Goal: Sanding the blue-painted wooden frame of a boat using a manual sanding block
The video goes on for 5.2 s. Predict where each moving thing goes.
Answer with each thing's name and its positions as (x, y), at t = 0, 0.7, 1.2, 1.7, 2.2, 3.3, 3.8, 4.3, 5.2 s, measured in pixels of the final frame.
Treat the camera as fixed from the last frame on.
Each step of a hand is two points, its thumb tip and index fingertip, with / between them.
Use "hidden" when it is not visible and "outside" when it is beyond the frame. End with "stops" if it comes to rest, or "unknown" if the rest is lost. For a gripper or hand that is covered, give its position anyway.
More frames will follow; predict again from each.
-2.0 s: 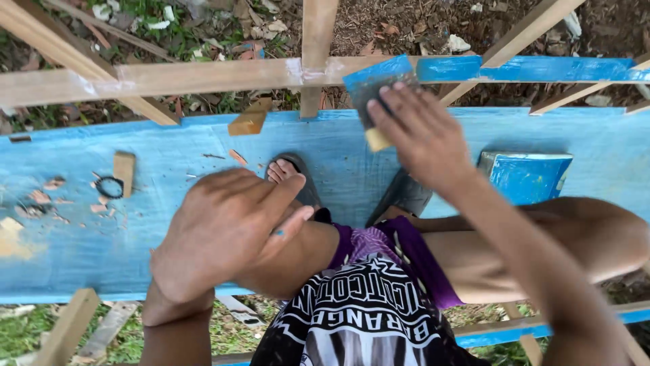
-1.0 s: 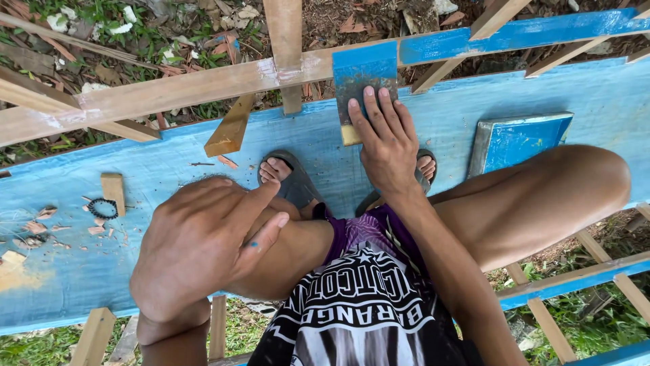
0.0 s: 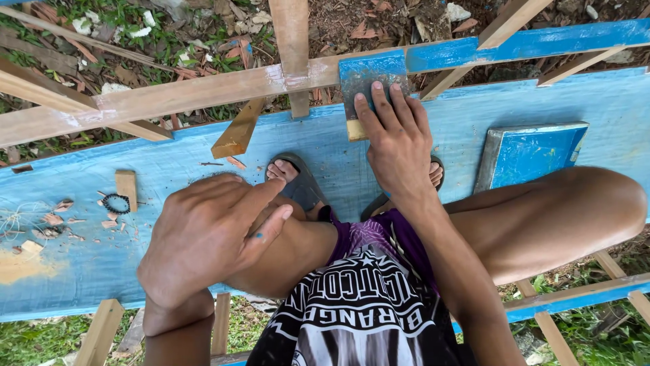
metal putty scraper with wooden handle: (375, 91) (390, 110) (416, 83) (414, 82) (413, 82) (402, 103) (388, 87) (385, 86) (366, 90)
left hand: (290, 209)/(279, 186) (287, 218)/(285, 186) (295, 211)/(291, 182) (300, 206)/(292, 184) (300, 210)/(298, 180) (296, 229)/(288, 203) (290, 231)/(283, 205) (292, 225)/(282, 200) (292, 231)/(282, 207)
right hand: (385, 122)/(360, 98) (397, 135)/(377, 112) (423, 106)/(402, 84) (424, 104)/(402, 83) (419, 107)/(399, 85) (412, 129)/(390, 103) (395, 107)/(374, 87) (392, 105)/(370, 88) (376, 113)/(351, 93)

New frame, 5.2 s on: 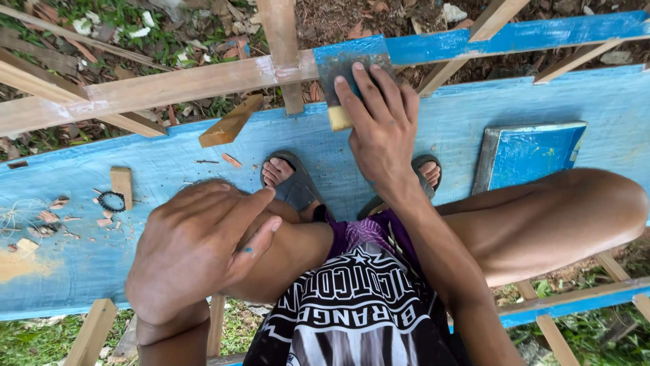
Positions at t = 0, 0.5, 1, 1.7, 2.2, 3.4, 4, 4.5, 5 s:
metal putty scraper with wooden handle: (355, 79) (351, 82) (349, 81) (354, 98) (398, 78) (442, 70) (441, 70) (437, 79) (486, 83)
left hand: (277, 218)/(268, 194) (272, 217)/(263, 192) (270, 212)/(263, 187) (270, 209)/(265, 182) (283, 212)/(278, 184) (301, 200)/(294, 173) (303, 191)/(299, 164) (300, 184)/(297, 160) (301, 194)/(298, 167)
right hand: (366, 103)/(341, 82) (361, 104)/(335, 84) (357, 105)/(334, 83) (362, 127)/(339, 100) (405, 104)/(387, 76) (450, 93)/(430, 70) (448, 97)/(430, 70) (437, 107)/(428, 83) (485, 112)/(474, 82)

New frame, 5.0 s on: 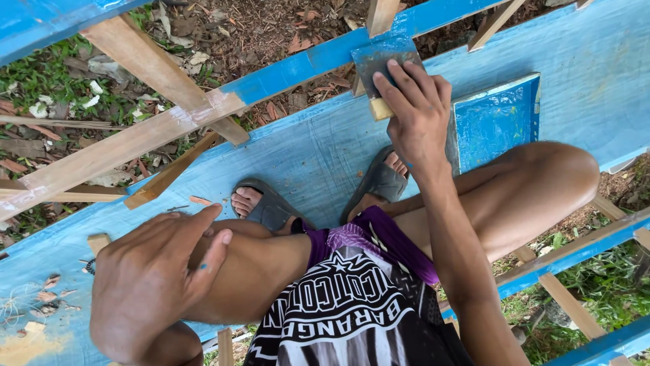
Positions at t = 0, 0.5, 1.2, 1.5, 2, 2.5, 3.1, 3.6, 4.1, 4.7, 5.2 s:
metal putty scraper with wooden handle: (389, 75) (395, 71) (422, 74) (468, 62) (445, 37) (432, 40) (428, 58) (467, 25) (456, 24) (455, 37) (449, 31)
left hand: (223, 231)/(214, 207) (223, 228)/(218, 203) (231, 218)/(224, 198) (228, 217)/(223, 196) (217, 222)/(210, 201) (205, 221)/(195, 197) (195, 228)/(186, 207) (193, 232)/(185, 207) (192, 227)/(186, 204) (196, 224)/(188, 197) (197, 239)/(184, 208)
right hand: (398, 102)/(378, 77) (401, 95)/(383, 74) (424, 95)/(409, 75) (503, 88)/(461, 62) (457, 53)/(436, 39) (435, 55)/(420, 42) (440, 82)/(418, 65) (479, 44)/(459, 25) (470, 37)/(450, 20) (475, 62)/(451, 42) (467, 47)/(442, 30)

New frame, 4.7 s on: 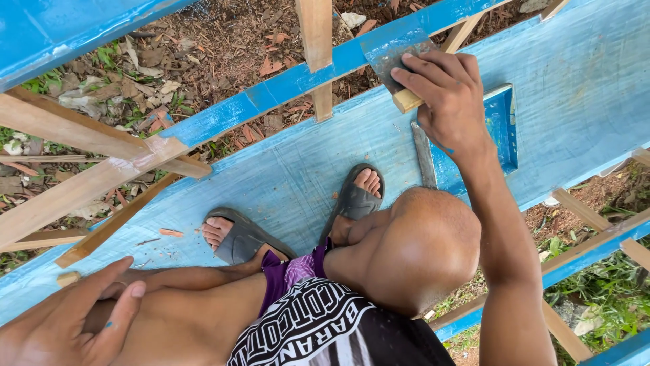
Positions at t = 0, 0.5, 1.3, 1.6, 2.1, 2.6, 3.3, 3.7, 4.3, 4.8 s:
metal putty scraper with wooden handle: (400, 65) (391, 61) (388, 80) (396, 104) (374, 122) (227, 161) (183, 161) (194, 174) (195, 171) (197, 159)
left hand: (130, 280)/(123, 251) (132, 295)/(119, 263) (123, 293)/(114, 267) (127, 307)/(118, 273) (152, 290)/(131, 273) (143, 307)/(122, 292) (95, 323)/(92, 302) (100, 318)/(91, 298) (97, 322)/(90, 305) (99, 332)/(91, 310)
right hand: (425, 89)/(396, 71) (413, 76)/(383, 61) (406, 96)/(380, 82) (414, 116)/(389, 103) (384, 133)/(359, 122) (255, 174)/(216, 163) (194, 180)/(171, 168) (200, 193)/(180, 183) (204, 189)/(183, 180) (201, 177)/(185, 162)

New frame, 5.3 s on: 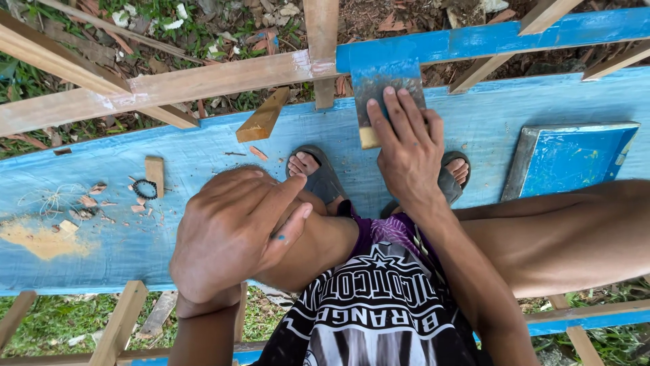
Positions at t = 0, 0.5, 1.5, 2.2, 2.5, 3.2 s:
metal putty scraper with wooden handle: (388, 100) (376, 76) (374, 82) (403, 100) (413, 78) (446, 82)
left hand: (308, 203)/(300, 181) (305, 210)/(300, 191) (302, 214)/(296, 193) (305, 217)/(300, 194) (308, 211)/(300, 192) (315, 208)/(312, 187)
right hand: (397, 126)/(372, 103) (379, 94)/(357, 77) (380, 101)/(356, 85) (389, 117)/(391, 99) (417, 97)/(396, 78) (445, 101)/(431, 82)

